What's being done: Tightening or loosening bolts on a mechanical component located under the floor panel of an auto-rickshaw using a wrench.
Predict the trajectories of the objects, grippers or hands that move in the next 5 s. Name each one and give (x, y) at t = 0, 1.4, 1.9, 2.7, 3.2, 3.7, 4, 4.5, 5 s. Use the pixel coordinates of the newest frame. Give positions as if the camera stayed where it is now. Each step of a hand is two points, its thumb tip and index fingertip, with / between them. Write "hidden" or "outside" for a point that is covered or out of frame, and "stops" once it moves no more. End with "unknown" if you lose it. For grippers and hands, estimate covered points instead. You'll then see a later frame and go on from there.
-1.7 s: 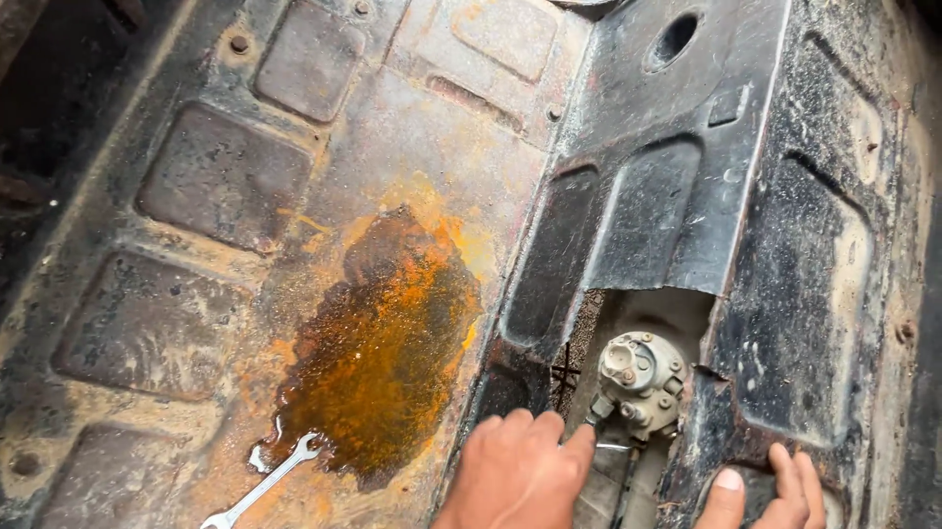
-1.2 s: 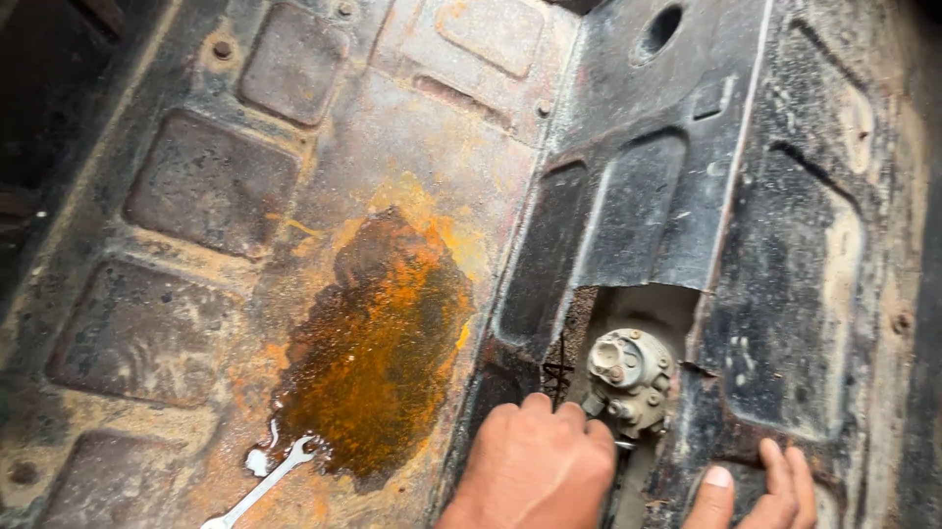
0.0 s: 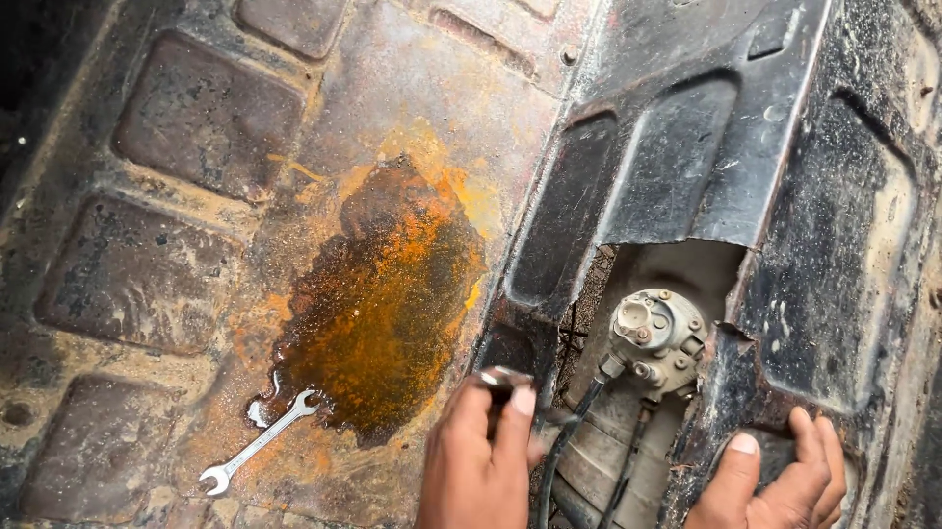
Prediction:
silver open-ended wrench: (262, 441) (262, 441) (262, 441) (262, 441) (292, 459) (475, 464) (659, 423) (705, 407) (672, 397)
silver open-ended wrench: (530, 397) (584, 372) (558, 406) outside outside hidden hidden hidden hidden
left hand: (527, 395)/(522, 383) (577, 346)/(593, 365) (563, 369)/(557, 389) (326, 528)/(319, 511) (297, 481)/(285, 462) (430, 456)/(420, 427) (529, 418)/(538, 401) (554, 413)/(548, 410) (544, 404)/(538, 407)
right hand: (748, 440)/(799, 422) (749, 435)/(795, 421) (748, 437)/(796, 421) (771, 438)/(820, 421) (788, 438)/(843, 419) (714, 418)/(766, 392) (723, 412)/(771, 391) (718, 414)/(764, 394) (711, 426)/(762, 400)

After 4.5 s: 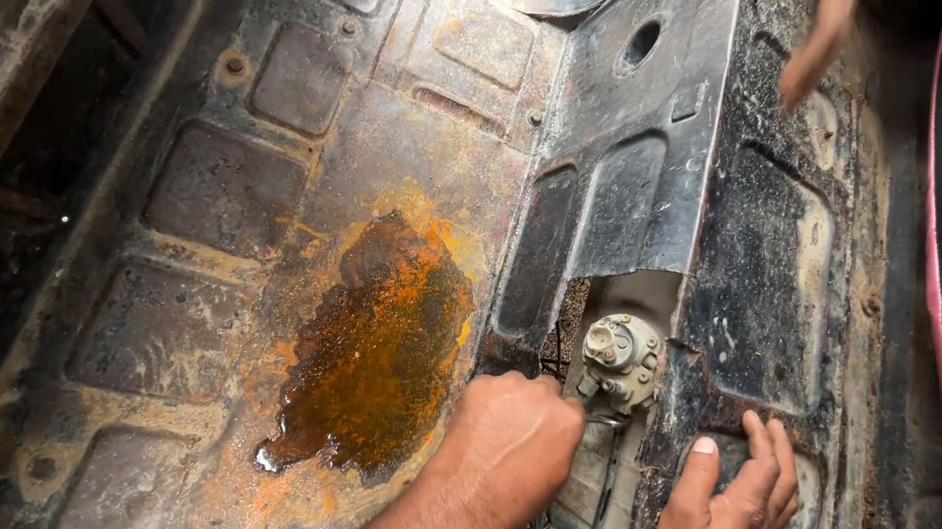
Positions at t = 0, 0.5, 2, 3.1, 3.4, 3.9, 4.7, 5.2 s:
silver open-ended wrench: (589, 417) (575, 409) (186, 496) (236, 513) stops
silver open-ended wrench: hidden hidden hidden (390, 527) (448, 493) (560, 430) (524, 416) (540, 418)
left hand: (552, 439)/(548, 437) (545, 432)/(540, 434) outside outside (587, 479)/(594, 458) (630, 469)/(616, 464) (516, 387)/(529, 381) (525, 394)/(537, 394)
right hand: (708, 445)/(750, 426) (702, 456)/(748, 432) (727, 463)/(763, 451) (715, 472)/(752, 460) (721, 475)/(761, 463) (729, 479)/(766, 463) (724, 459)/(762, 448) (718, 467)/(758, 454)

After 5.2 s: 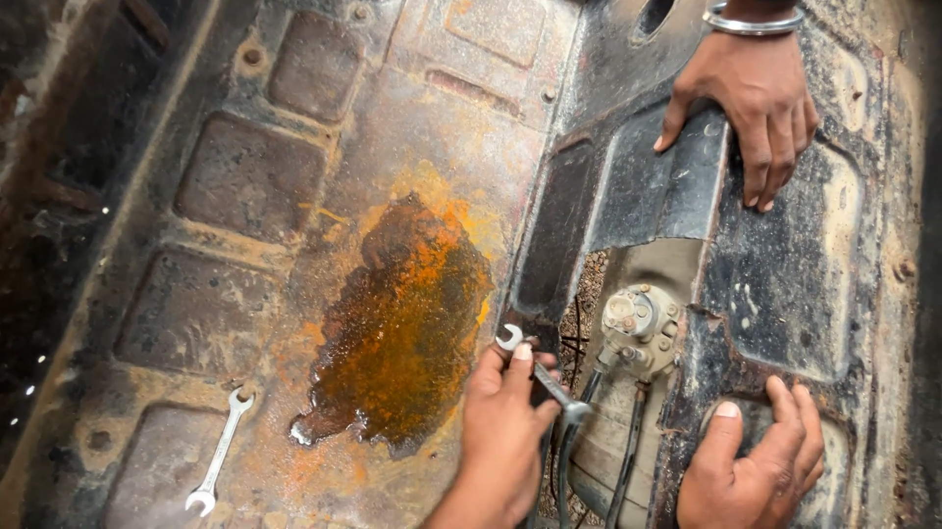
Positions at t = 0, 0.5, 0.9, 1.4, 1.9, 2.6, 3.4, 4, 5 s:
silver open-ended wrench: (543, 376) (577, 380) (574, 384) (575, 379) (585, 378) (583, 366) (582, 427) (586, 420) (620, 399)
left hand: (521, 351)/(534, 350) (546, 352)/(560, 352) (586, 386)/(563, 364) (594, 376)/(570, 361) (608, 371)/(595, 367) (568, 375)/(580, 366) (549, 381)/(556, 387) (565, 396)/(577, 405) (618, 376)/(623, 379)
right hand: (729, 414)/(772, 398) (735, 425)/(780, 404) (736, 420)/(778, 404) (730, 416)/(774, 393) (730, 411)/(773, 390) (752, 465)/(803, 437) (781, 452)/(839, 428) (753, 438)/(804, 409) (754, 409)/(804, 379)

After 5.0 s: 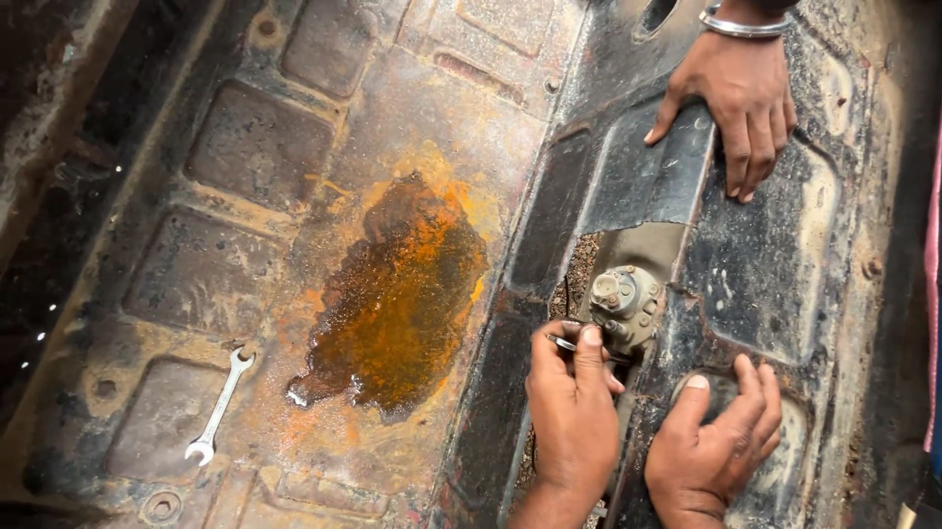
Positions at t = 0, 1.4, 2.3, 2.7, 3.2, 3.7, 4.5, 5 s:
silver open-ended wrench: (586, 351) (603, 335) (582, 335) (577, 347) (602, 335) (610, 328) (611, 324) (561, 329)
left hand: (588, 331)/(591, 336) (623, 322)/(612, 322) (546, 297)/(562, 307) (537, 314)/(556, 329) (602, 317)/(602, 317) (633, 322)/(630, 323) (630, 314)/(625, 317) (523, 303)/(540, 316)
right hand: (696, 382)/(742, 363) (705, 381)/(755, 365) (711, 376)/(760, 361) (712, 376)/(759, 364) (713, 375)/(761, 361) (717, 380)/(768, 365) (712, 372)/(761, 357) (712, 374)/(761, 362)

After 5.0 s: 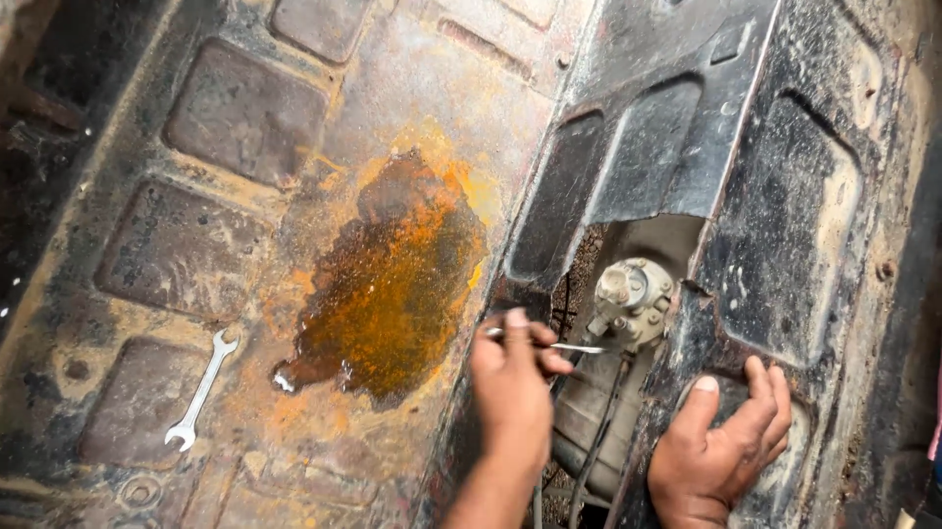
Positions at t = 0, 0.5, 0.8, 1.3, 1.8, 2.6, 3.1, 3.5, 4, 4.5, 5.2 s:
silver open-ended wrench: (548, 344) (584, 342) (542, 350) (583, 352) (588, 359) (613, 359) (619, 368) (612, 382) (618, 380) (617, 393) (621, 395)
left hand: (506, 317)/(525, 331) (591, 316)/(586, 316) (502, 318)/(531, 336) (566, 316)/(568, 323) (604, 358)/(586, 361) (649, 366)/(627, 371) (647, 366)/(627, 379) (641, 381)/(624, 377) (641, 374)/(622, 385) (636, 387)/(613, 382) (643, 387)/(618, 390)
right hand: (708, 385)/(757, 369) (712, 387)/(761, 368) (711, 387)/(758, 370) (713, 390)/(760, 373) (710, 389)/(761, 371) (711, 386)/(758, 371) (710, 391)/(759, 372) (710, 395)/(760, 377) (711, 398)/(760, 379) (706, 405)/(757, 390) (711, 416)/(762, 403)

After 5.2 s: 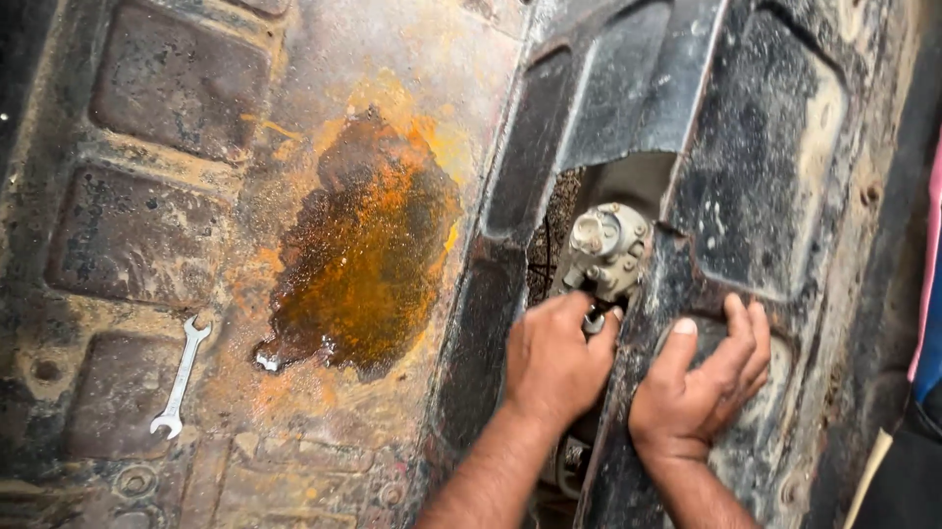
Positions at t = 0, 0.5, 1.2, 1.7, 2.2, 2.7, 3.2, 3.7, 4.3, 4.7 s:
silver open-ended wrench: (595, 320) hidden hidden (497, 299) (546, 320) (514, 312) (549, 322) (517, 302) (541, 316) (501, 307)
right hand: (688, 326)/(738, 305) (706, 391)/(751, 381) (723, 374)/(769, 357) (654, 355)/(701, 335) (643, 357)/(691, 338) (646, 360)/(695, 341) (652, 353)/(701, 334) (652, 345)/(703, 325) (648, 344)/(695, 325) (644, 342)/(689, 322)

